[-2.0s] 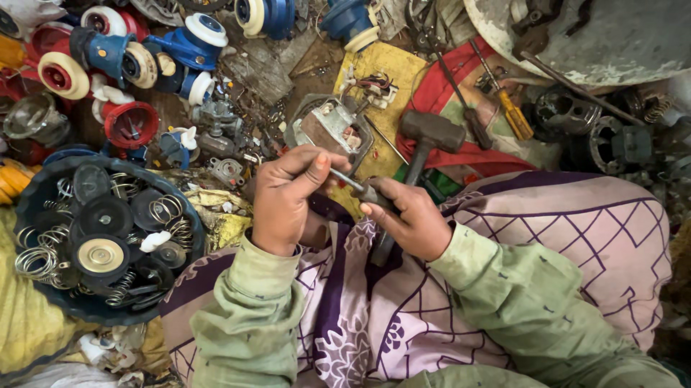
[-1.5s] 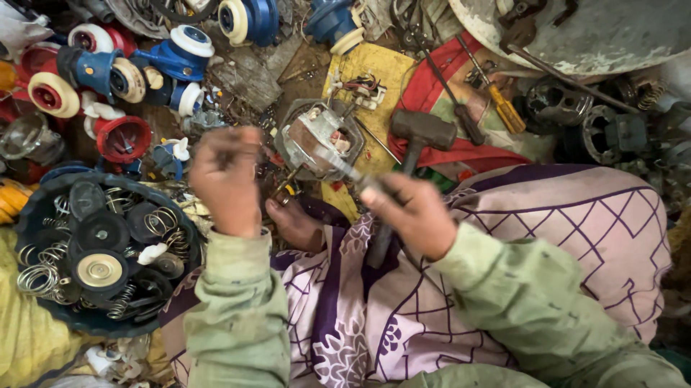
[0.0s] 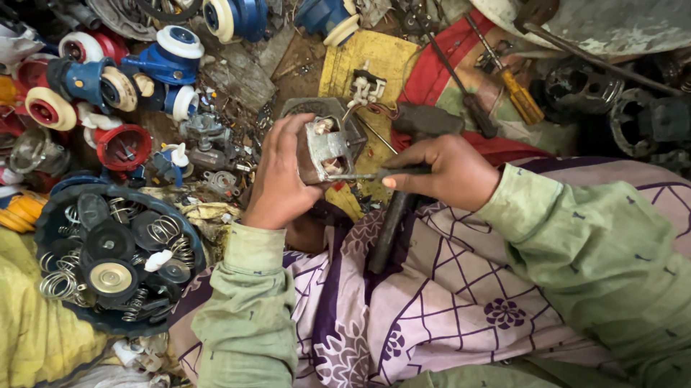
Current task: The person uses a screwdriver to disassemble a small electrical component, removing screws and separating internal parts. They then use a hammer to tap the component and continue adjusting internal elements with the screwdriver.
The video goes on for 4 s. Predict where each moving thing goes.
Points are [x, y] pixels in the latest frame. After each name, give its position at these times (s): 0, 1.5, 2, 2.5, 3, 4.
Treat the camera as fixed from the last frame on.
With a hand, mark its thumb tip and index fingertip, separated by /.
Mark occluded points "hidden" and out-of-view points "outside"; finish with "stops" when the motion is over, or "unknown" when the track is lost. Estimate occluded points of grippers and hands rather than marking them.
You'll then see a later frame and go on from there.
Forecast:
left hand: [322, 183]/[308, 116] [334, 177]/[302, 114] stops
right hand: [390, 185]/[389, 170] [379, 173]/[373, 153] [386, 189]/[378, 162] [393, 179]/[392, 157] [393, 169]/[391, 149] [392, 182]/[393, 156]

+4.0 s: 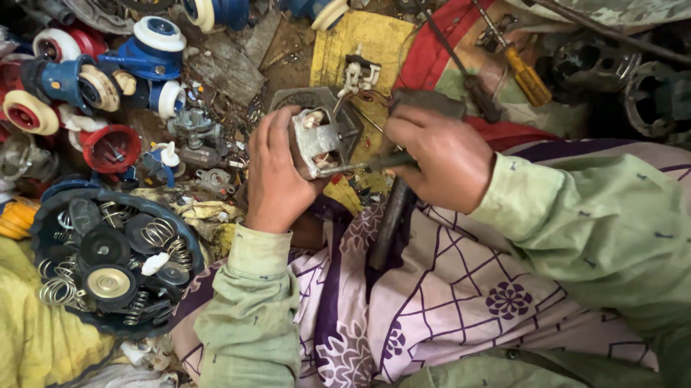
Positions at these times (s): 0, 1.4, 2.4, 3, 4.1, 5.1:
small metal electric motor: [316, 142] [319, 139] [323, 134] stops
short screwdriver with dark gray handle: [380, 163] [370, 174] [372, 164] [373, 159] [372, 143] [373, 128]
right hand: [390, 175]/[390, 147] [373, 192]/[366, 165] [368, 172]/[394, 170] [365, 164]/[392, 166] [345, 168]/[377, 140] [378, 123]/[374, 75]

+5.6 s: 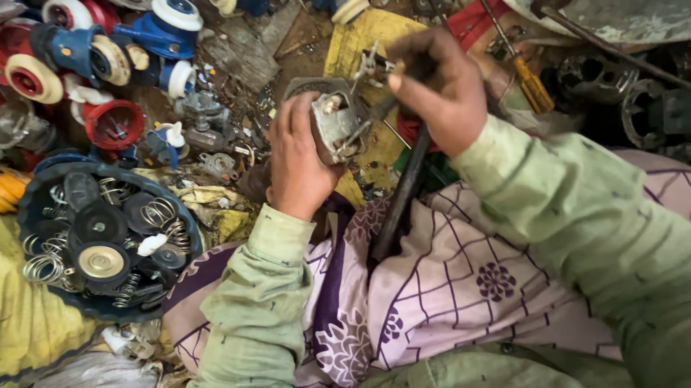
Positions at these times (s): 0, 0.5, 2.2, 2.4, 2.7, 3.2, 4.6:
short screwdriver with dark gray handle: [383, 107] [379, 86] outside [521, 58] [504, 45] [494, 64] [494, 64]
long screwdriver with green handle: [408, 147] [408, 147] [408, 147] [408, 147] [411, 147] hidden [361, 187]
left hand: [347, 159]/[312, 92] [345, 152]/[307, 88] [210, 116]/[97, 105] [313, 156]/[294, 147] [445, 193]/[449, 187] [476, 213]/[486, 191] [257, 164]/[271, 158]
right hand: [394, 81]/[397, 47] outside outside [519, 51]/[515, 39] [509, 60]/[535, 35] [675, 371]/outside [383, 219]/[368, 182]

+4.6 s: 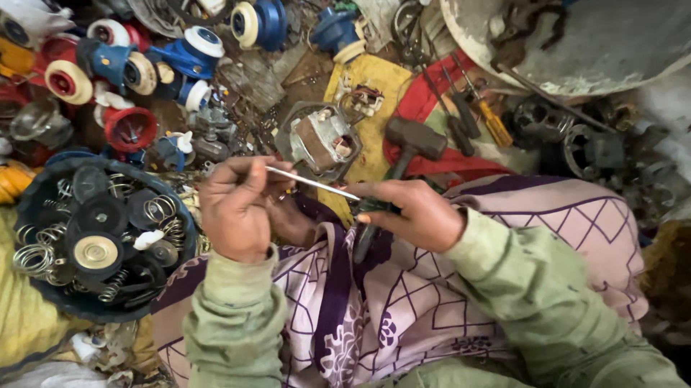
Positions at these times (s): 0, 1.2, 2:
small metal electric motor: [322, 139] [331, 151] [333, 149]
long screwdriver with green handle: [348, 195] [413, 172] [407, 176]
left hand: [261, 163]/[273, 160] [306, 174]/[322, 108] [305, 171]/[325, 112]
right hand: [366, 221]/[355, 188] [438, 186]/[428, 159] [430, 188]/[421, 161]

